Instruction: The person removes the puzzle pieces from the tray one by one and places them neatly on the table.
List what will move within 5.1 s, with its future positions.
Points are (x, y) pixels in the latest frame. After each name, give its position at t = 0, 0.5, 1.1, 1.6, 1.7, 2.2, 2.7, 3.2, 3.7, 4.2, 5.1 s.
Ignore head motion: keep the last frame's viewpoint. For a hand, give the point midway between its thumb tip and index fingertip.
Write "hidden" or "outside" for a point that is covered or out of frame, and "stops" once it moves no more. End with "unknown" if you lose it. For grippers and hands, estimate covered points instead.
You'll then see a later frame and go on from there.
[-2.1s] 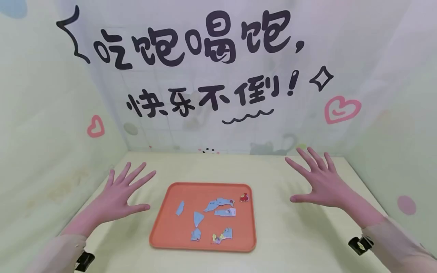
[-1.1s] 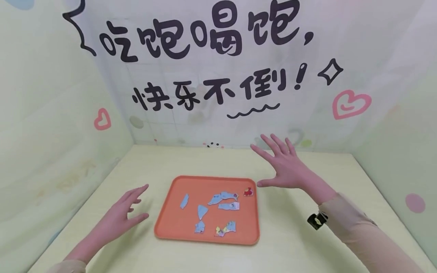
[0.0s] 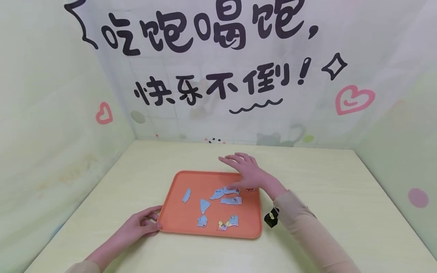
light blue puzzle piece with a dark printed tip: (230, 190) (230, 190) (229, 190) (228, 187) (228, 184) (240, 167) (253, 157) (261, 156) (267, 164) (267, 169) (267, 169)
right hand: (216, 172) (216, 184) (219, 190) (218, 186) (218, 184) (228, 166) (241, 158) (250, 157) (256, 165) stops

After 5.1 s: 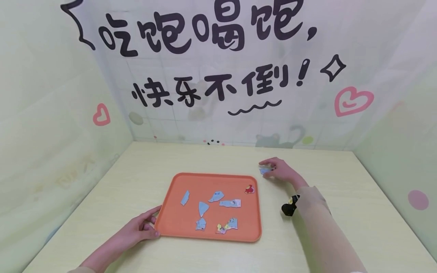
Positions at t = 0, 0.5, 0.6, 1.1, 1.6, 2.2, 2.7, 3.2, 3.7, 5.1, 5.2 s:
small red puzzle piece: (249, 190) (249, 190) (249, 190) (249, 190) (250, 190) (248, 190) (253, 175) (266, 158) (282, 154) (286, 171) (286, 171)
right hand: (254, 169) (241, 169) (240, 172) (238, 185) (240, 191) (239, 192) (244, 176) (257, 159) (273, 154) (278, 170) (278, 170)

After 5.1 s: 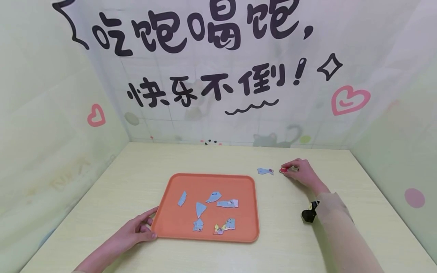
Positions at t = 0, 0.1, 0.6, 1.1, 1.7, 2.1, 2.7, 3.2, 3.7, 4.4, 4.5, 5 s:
light blue curved wedge puzzle piece: (214, 197) (214, 197) (214, 197) (214, 197) (214, 197) (214, 197) (214, 197) (214, 197) (214, 197) (213, 197) (214, 197) (217, 183)
right hand: (275, 169) (275, 170) (275, 171) (275, 171) (274, 166) (261, 159) (224, 165) (206, 179) (205, 191) (207, 196) (208, 196) (211, 184)

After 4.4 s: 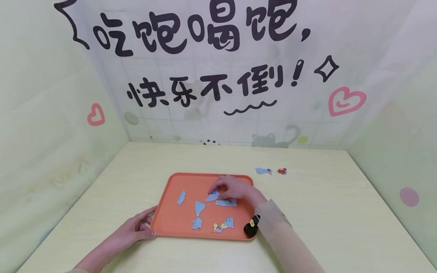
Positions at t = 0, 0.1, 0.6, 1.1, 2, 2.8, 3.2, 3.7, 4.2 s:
light blue curved wedge puzzle piece: (212, 196) (213, 196) (216, 183) (235, 166) (274, 155) (297, 158) (301, 165) (299, 171) (300, 173)
right hand: (206, 195) (207, 195) (210, 183) (229, 166) (268, 155) (290, 159) (294, 164) (293, 169) (293, 172)

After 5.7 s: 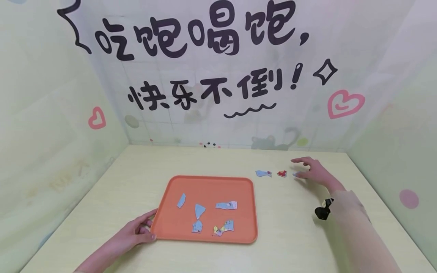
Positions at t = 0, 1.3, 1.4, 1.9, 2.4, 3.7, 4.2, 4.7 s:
long light blue puzzle piece with a pink end: (227, 206) (227, 206) (227, 206) (227, 206) (227, 206) (229, 202) (242, 190) (260, 182)
right hand: (285, 167) (234, 175) (231, 178) (223, 195) (223, 203) (227, 201) (241, 190) (256, 183)

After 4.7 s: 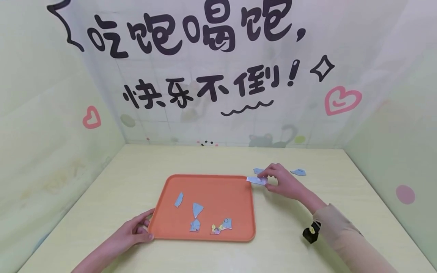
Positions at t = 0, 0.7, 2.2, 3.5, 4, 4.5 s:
long light blue puzzle piece with a pink end: (257, 180) (263, 182) (264, 188) stops
right hand: (254, 181) (261, 183) (260, 188) (260, 188) (260, 186) (236, 172)

